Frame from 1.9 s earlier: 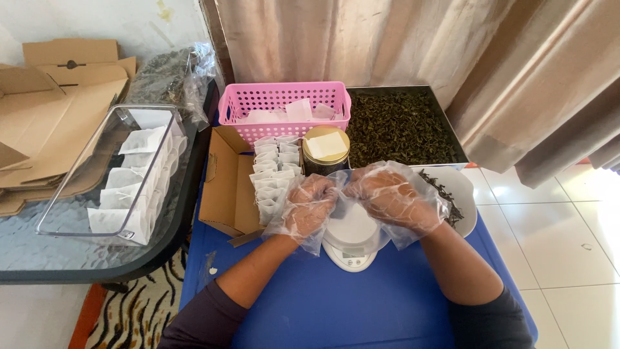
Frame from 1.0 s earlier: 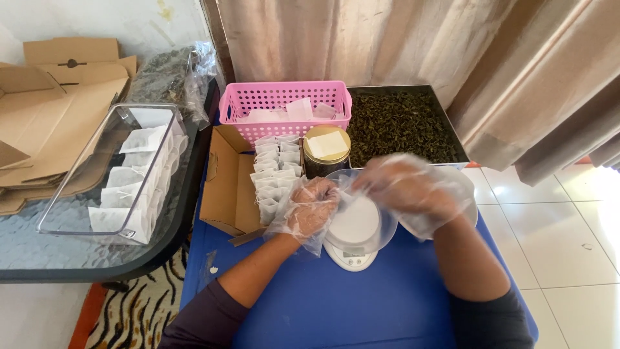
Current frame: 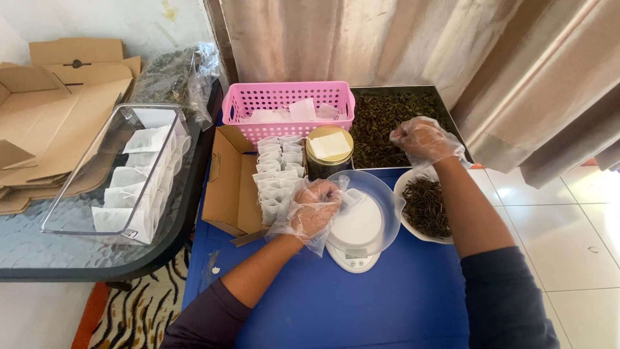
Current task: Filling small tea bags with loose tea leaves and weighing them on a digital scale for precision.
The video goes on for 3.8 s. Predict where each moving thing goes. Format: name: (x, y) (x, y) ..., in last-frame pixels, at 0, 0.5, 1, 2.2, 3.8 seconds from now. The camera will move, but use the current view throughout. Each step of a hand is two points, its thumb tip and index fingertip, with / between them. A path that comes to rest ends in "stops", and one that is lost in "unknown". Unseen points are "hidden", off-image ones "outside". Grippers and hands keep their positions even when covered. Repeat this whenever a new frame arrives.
pinch of tea leaves: hidden (374, 154) (359, 192) hidden hidden
right hand: (393, 141)/(391, 140) (376, 158)/(365, 162) (363, 189)/(363, 195) (358, 196)/(351, 194) (363, 185)/(364, 172)

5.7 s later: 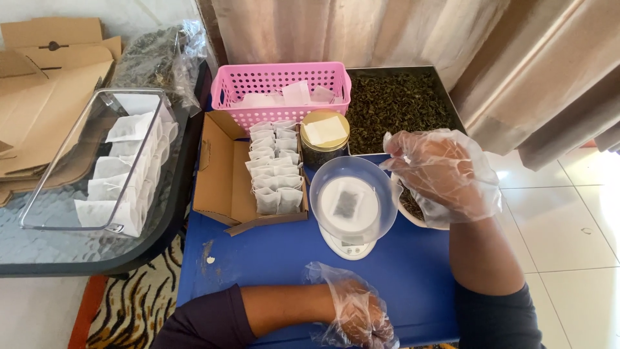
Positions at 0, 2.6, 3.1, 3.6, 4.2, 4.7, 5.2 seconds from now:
white tea bag: (346, 204) (344, 204) (348, 202) (280, 175) (272, 193) (265, 208) (265, 208)
white tea bag: (325, 130) (325, 130) (325, 130) (325, 130) (325, 130) (325, 130) (311, 130)
right hand: (413, 150)/(400, 148) (349, 200)/(337, 175) (361, 185)/(354, 190) (300, 148)/(278, 145) (286, 179)/(261, 192) (278, 173)/(284, 172) (342, 150)/(324, 141)

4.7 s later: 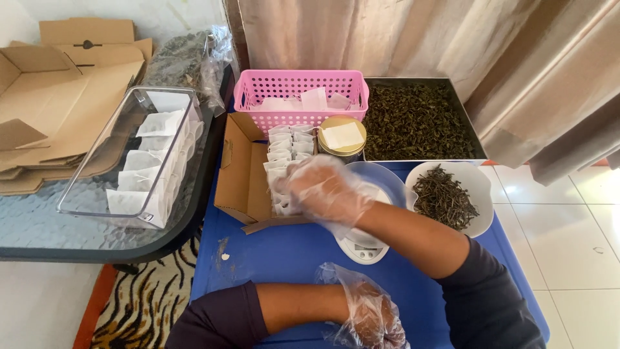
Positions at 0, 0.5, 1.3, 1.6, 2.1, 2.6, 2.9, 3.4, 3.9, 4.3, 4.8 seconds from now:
white tea bag: (342, 135) (336, 134) (363, 162) (355, 170) (352, 168) (345, 170) (346, 172) (346, 173) (344, 174) stops
left hand: (384, 347)/(383, 348) (385, 348)/(383, 347) (352, 188)/(346, 154) (345, 170)/(343, 167) (346, 172)/(344, 167) (338, 166)/(336, 165) (341, 164)/(336, 162) (343, 170)/(335, 164) (339, 175)/(340, 174) (334, 166)/(337, 169) (338, 171)/(342, 173)
right hand: (299, 175)/(305, 174) (365, 155)/(349, 145) (375, 161)/(370, 161) (367, 168)/(364, 167) (348, 169)/(346, 167) (348, 171)/(342, 166) (350, 173)/(342, 169) (351, 181)/(342, 172) (350, 175)/(347, 177) (360, 182)/(359, 184) (357, 181)/(353, 180)

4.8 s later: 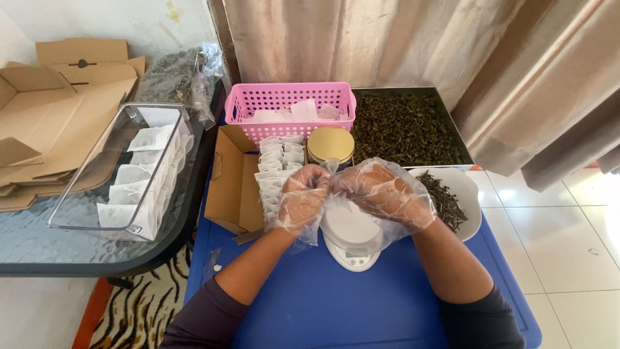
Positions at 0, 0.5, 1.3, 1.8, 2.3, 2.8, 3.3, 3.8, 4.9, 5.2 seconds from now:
white tea bag: (331, 183) (340, 182) (346, 181) (350, 184) (352, 187) (353, 187) (354, 187) (352, 186) (354, 189) (353, 192)
left hand: (327, 177)/(331, 178) (331, 178)/(332, 162) (335, 187)/(338, 181) (333, 189)/(336, 184) (339, 192)/(341, 190) (338, 192)/(340, 191) (339, 193)/(341, 190) (341, 194)/(343, 192) stops
right hand: (344, 185)/(341, 184) (348, 190)/(344, 186) (347, 197)/(355, 180) (399, 143)/(396, 142) (408, 141)/(415, 136) (402, 152)/(404, 144) (372, 156)/(370, 157) (389, 142)/(386, 138) (385, 136)/(385, 131) (397, 132)/(402, 134)

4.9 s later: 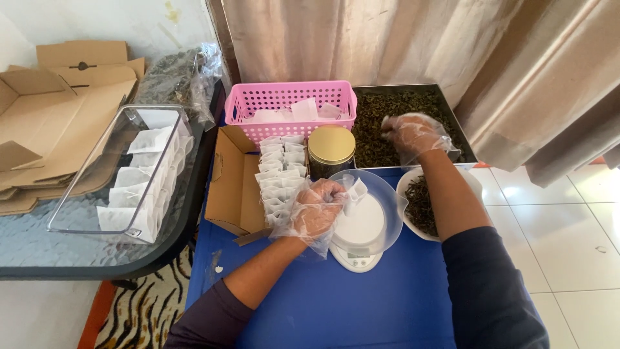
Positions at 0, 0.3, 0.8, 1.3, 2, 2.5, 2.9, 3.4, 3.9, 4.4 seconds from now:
pinch of tea leaves: hidden hidden (399, 136) (388, 157) (363, 187) hidden hidden hidden hidden hidden
right hand: (387, 137)/(387, 131) (400, 133)/(404, 135) (400, 133)/(399, 130) (392, 152)/(384, 158) (364, 189)/(358, 185) (358, 203)/(348, 183) (392, 214)/(372, 176) (490, 168)/(450, 156) (440, 175)/(441, 167) (410, 155)/(414, 155)

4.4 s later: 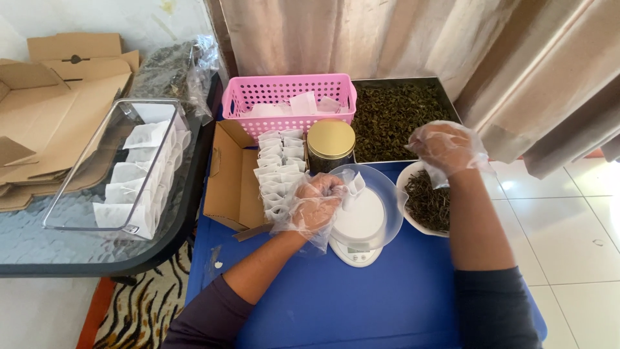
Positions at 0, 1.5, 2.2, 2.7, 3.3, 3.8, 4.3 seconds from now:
left hand: (341, 190)/(344, 190) (342, 191)/(345, 191) (342, 188)/(345, 189) (341, 188)/(343, 188) (342, 186)/(345, 186) (341, 186)/(339, 178) (340, 187)/(341, 186)
right hand: (409, 148)/(413, 149) (384, 134)/(388, 134) (395, 126)/(396, 128) (370, 166)/(363, 166) (358, 182)/(357, 174) (357, 186)/(357, 178) (352, 181)/(357, 171)

